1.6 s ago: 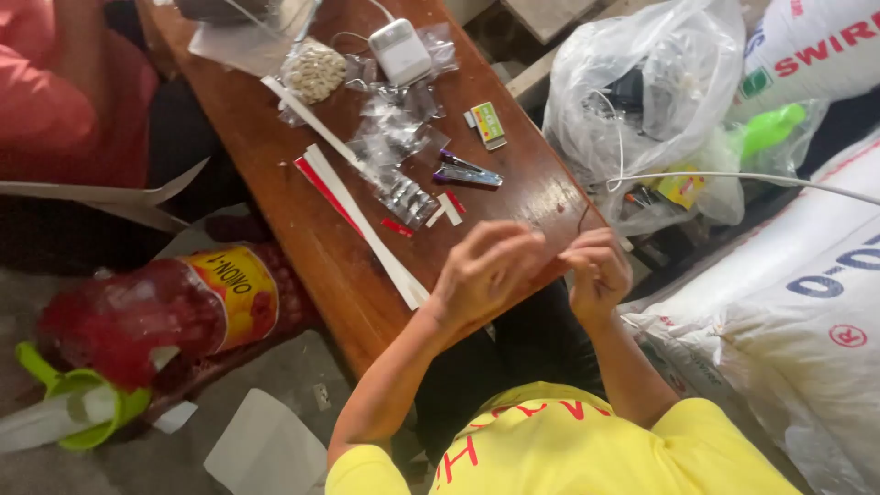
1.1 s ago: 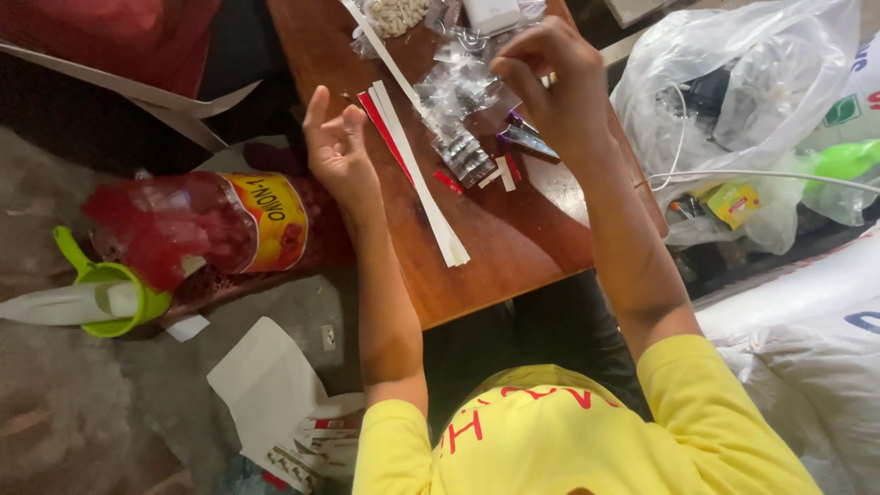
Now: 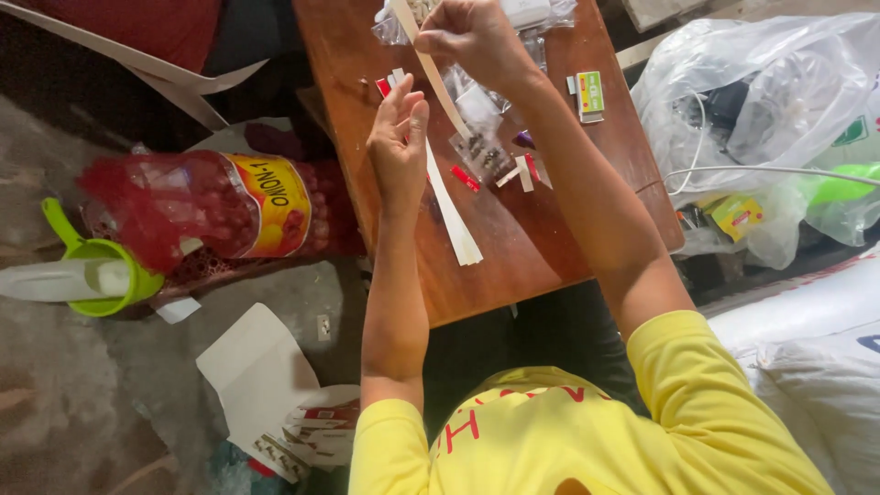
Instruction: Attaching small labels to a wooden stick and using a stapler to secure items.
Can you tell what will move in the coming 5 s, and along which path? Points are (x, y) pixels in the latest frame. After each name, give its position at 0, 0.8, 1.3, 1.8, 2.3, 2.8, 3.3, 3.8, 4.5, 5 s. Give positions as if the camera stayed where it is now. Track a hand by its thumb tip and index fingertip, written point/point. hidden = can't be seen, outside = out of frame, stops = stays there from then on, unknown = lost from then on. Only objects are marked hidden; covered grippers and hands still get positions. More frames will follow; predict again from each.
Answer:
long cardboard strip with attached sachets: (433, 76) (391, 76) (400, 61) (405, 6) (421, 32) (431, 53) (483, 74) (497, 63) (508, 60) (499, 63)
small clear sachet of peppercorns: hidden hidden hidden hidden hidden (516, 100) (498, 130) (508, 126) stops
left hand: (422, 103)/(410, 80) (413, 105)/(406, 98) (425, 103)/(426, 94) (441, 111)/(438, 96) (453, 109)/(448, 93) (454, 109)/(453, 97) (470, 118)/(486, 109) (506, 130)/(500, 119) (521, 142)/(504, 111) (503, 127)/(498, 123)
right hand: (418, 40)/(426, 44) (516, 77)/(514, 69) (500, 94)/(490, 50) (471, 80)/(485, 55) (494, 51)/(493, 41) (526, 80)/(527, 89) (498, 116)/(498, 114) (499, 109)/(508, 112) (506, 100)/(513, 98) (493, 107)/(508, 106)

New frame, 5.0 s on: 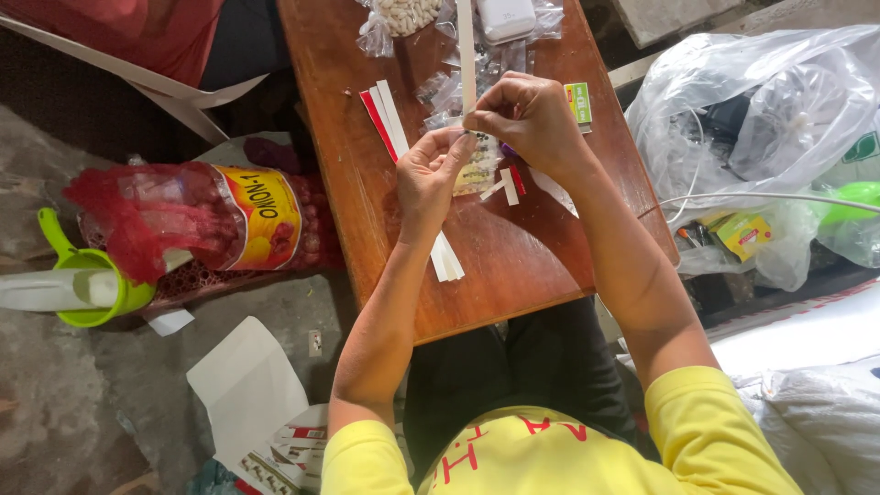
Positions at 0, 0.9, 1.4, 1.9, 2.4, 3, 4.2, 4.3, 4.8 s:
long cardboard strip with attached sachets: (467, 76) (435, 51) (423, 37) (461, 54) (489, 34) (498, 32) (486, 32) (490, 29) (496, 30)
small purple stapler: (509, 151) (527, 136) (524, 133) (537, 115) (530, 105) (528, 107) (520, 113) (524, 111) (529, 107)
small clear sachet of peppercorns: (478, 142) (459, 127) (456, 127) (481, 129) (493, 145) (499, 149) stops
left hand: (471, 140)/(468, 136) (454, 123)/(449, 121) (449, 120)/(448, 120) (472, 140)/(471, 136) (490, 151)/(489, 143) (493, 150)/(491, 143) (482, 150)/(482, 148) (490, 149)/(489, 143) (495, 152)/(491, 148)
right hand: (462, 120)/(477, 119) (523, 160)/(543, 122) (524, 160)/(542, 136) (518, 148)/(511, 83) (494, 147)/(499, 81) (491, 135)/(500, 75) (481, 141)/(488, 85) (486, 137)/(496, 81) (489, 134)/(499, 78)

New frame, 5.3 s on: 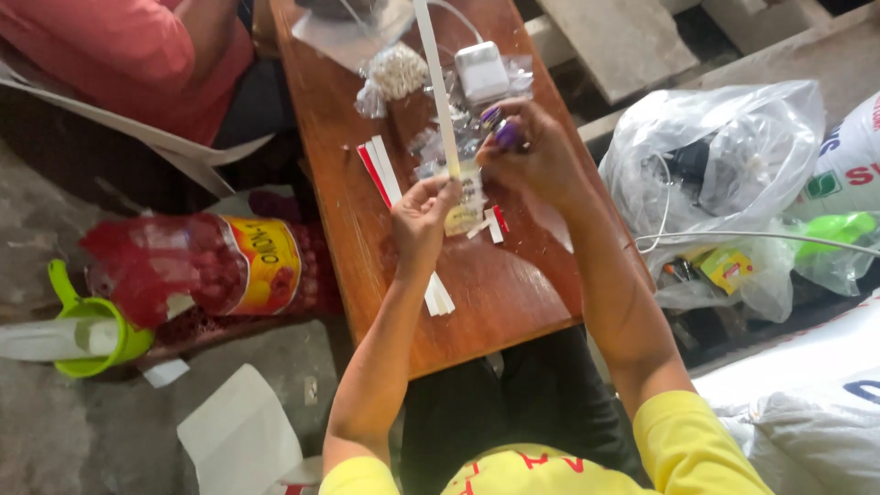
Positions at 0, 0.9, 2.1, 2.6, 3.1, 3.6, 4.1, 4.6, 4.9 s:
long cardboard strip with attached sachets: (444, 117) (448, 117) (440, 118) (461, 123) (476, 123) (475, 123) (355, 121) stops
small purple stapler: (505, 132) (493, 145) (497, 143) (485, 177) (478, 180) (471, 178) (520, 204) (525, 212) (529, 218)
small clear sachet of peppercorns: (465, 177) (467, 189) (460, 176) hidden hidden hidden (390, 160) stops
small clear sachet of peppercorns: hidden hidden hidden hidden hidden hidden hidden (447, 189) (456, 169)
left hand: (460, 182)/(458, 181) (464, 187)/(461, 182) (455, 183)/(454, 180) (460, 191)/(457, 181) (458, 196)/(459, 180) (454, 192)/(454, 178) (387, 165)/(386, 164) stops
right hand: (480, 171)/(485, 122) (469, 181)/(466, 139) (469, 196)/(472, 142) (474, 204)/(459, 167) (458, 207)/(466, 184) (458, 191)/(453, 175) (498, 227)/(524, 191) (472, 190)/(447, 176) (475, 169)/(457, 147)

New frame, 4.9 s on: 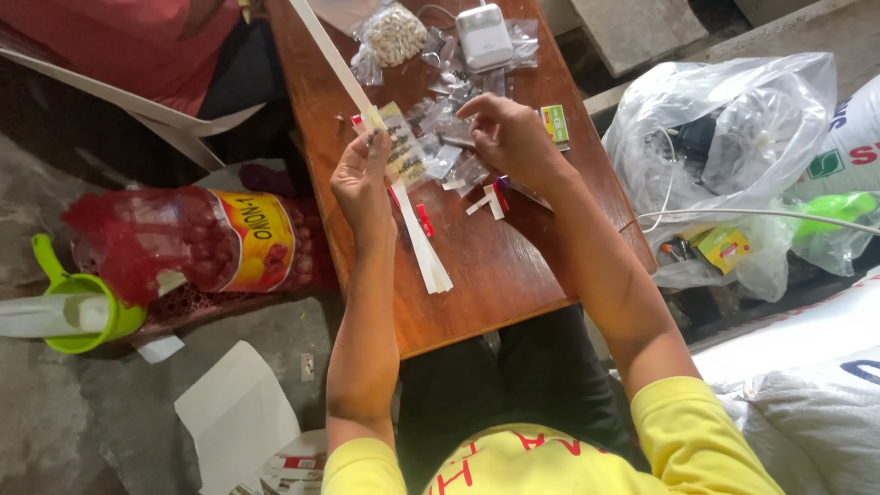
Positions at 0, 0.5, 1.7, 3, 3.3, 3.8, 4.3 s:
long cardboard strip with attached sachets: (349, 83) (440, 49) (429, 25) (431, 34) (436, 83) (470, 89) (474, 88)
small clear sachet of peppercorns: (458, 139) (474, 139) (472, 142) (464, 153) (481, 128) (474, 154) (477, 156)
left hand: (382, 134)/(379, 135) (454, 163)/(452, 160) (455, 158)/(454, 157) (456, 159)/(455, 155) (450, 157)/(447, 150) (461, 170)/(461, 156) (468, 171)/(468, 159)
right hand: (478, 139)/(460, 115) (495, 122)/(487, 87) (489, 119)/(486, 120) (482, 142)/(477, 140) (492, 122)/(493, 113) (472, 143)/(475, 139) (475, 145)/(480, 146)

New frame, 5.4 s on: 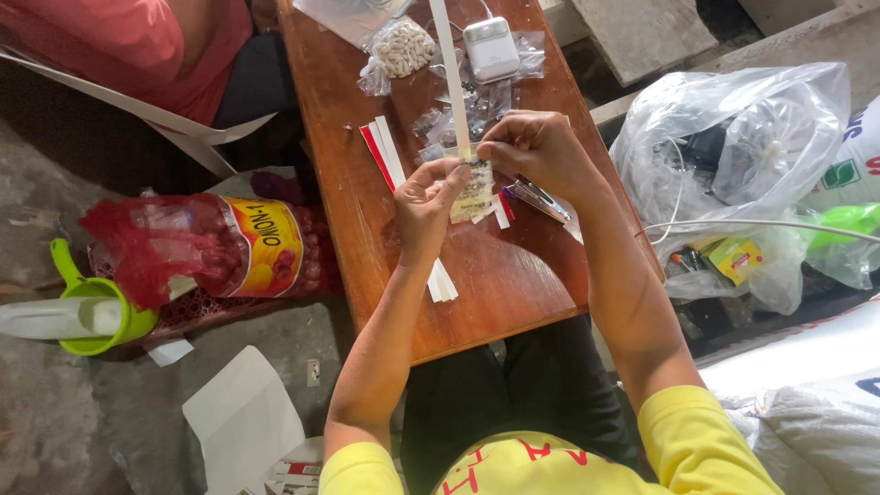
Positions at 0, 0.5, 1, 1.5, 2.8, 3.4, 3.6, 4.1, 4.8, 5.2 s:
long cardboard strip with attached sachets: (457, 102) (457, 98) (407, 76) (413, 73) (477, 108) (483, 102) (486, 103) (360, 99) (357, 92) (430, 80)
small purple stapler: (538, 201) (538, 201) (523, 184) (508, 131) (491, 165) (482, 159) (482, 158) (526, 203) stops
small clear sachet of peppercorns: (473, 164) (472, 164) (437, 144) (441, 144) hidden hidden hidden (391, 132) (389, 128) hidden
small clear sachet of peppercorns: hidden hidden hidden hidden hidden hidden hidden hidden (451, 147) (472, 150)
left hand: (472, 173)/(468, 167) (469, 168)/(466, 162) (435, 154)/(430, 149) (439, 153)/(436, 150) (467, 174)/(466, 162) (460, 175)/(461, 158) (463, 175)/(462, 161) (390, 145)/(384, 141) (388, 148)/(385, 150) (444, 168)/(444, 165)
right hand: (482, 158)/(482, 158) (485, 157)/(483, 157) (515, 216)/(533, 160) (504, 162)/(503, 116) (475, 195)/(473, 154) (465, 177)/(470, 162) (470, 174)/(474, 159) (495, 183)/(516, 164) (468, 134)/(465, 130) (461, 144)/(464, 130)

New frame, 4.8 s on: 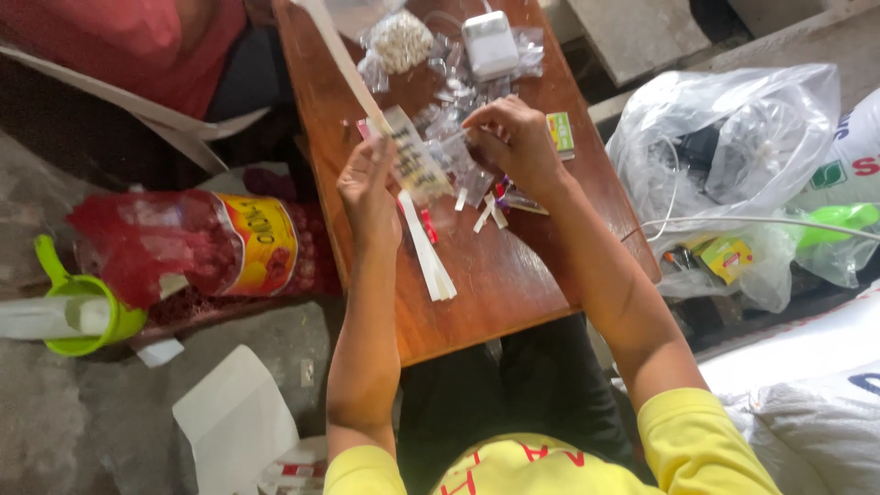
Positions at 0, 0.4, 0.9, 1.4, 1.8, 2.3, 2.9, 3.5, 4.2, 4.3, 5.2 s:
long cardboard strip with attached sachets: (359, 88) (433, 76) (455, 61) (476, 78) (475, 92) (484, 85) (446, 77) (450, 71) (461, 94) (473, 101) (477, 110)
small clear sachet of peppercorns: (452, 144) (474, 148) (478, 151) (469, 171) (461, 175) (462, 176) (475, 133) (463, 152) (486, 152) (482, 157) (480, 163)
left hand: (390, 145)/(387, 147) (447, 165)/(447, 163) (461, 174)/(459, 174) (458, 181)/(453, 171) (456, 184)/(450, 175) (457, 185)/(451, 176) (440, 169)/(436, 162) (446, 167)/(441, 163) (460, 166)/(455, 161) (470, 170)/(465, 163) (470, 171)/(470, 166)
right hand: (469, 132)/(467, 127) (463, 142)/(467, 127) (490, 114)/(479, 94) (476, 162)/(464, 152) (469, 151)/(467, 147) (460, 164)/(469, 169) (499, 111)/(497, 107) (484, 127)/(487, 129) (497, 134)/(498, 125) (485, 139)/(486, 130) (471, 151)/(483, 150)

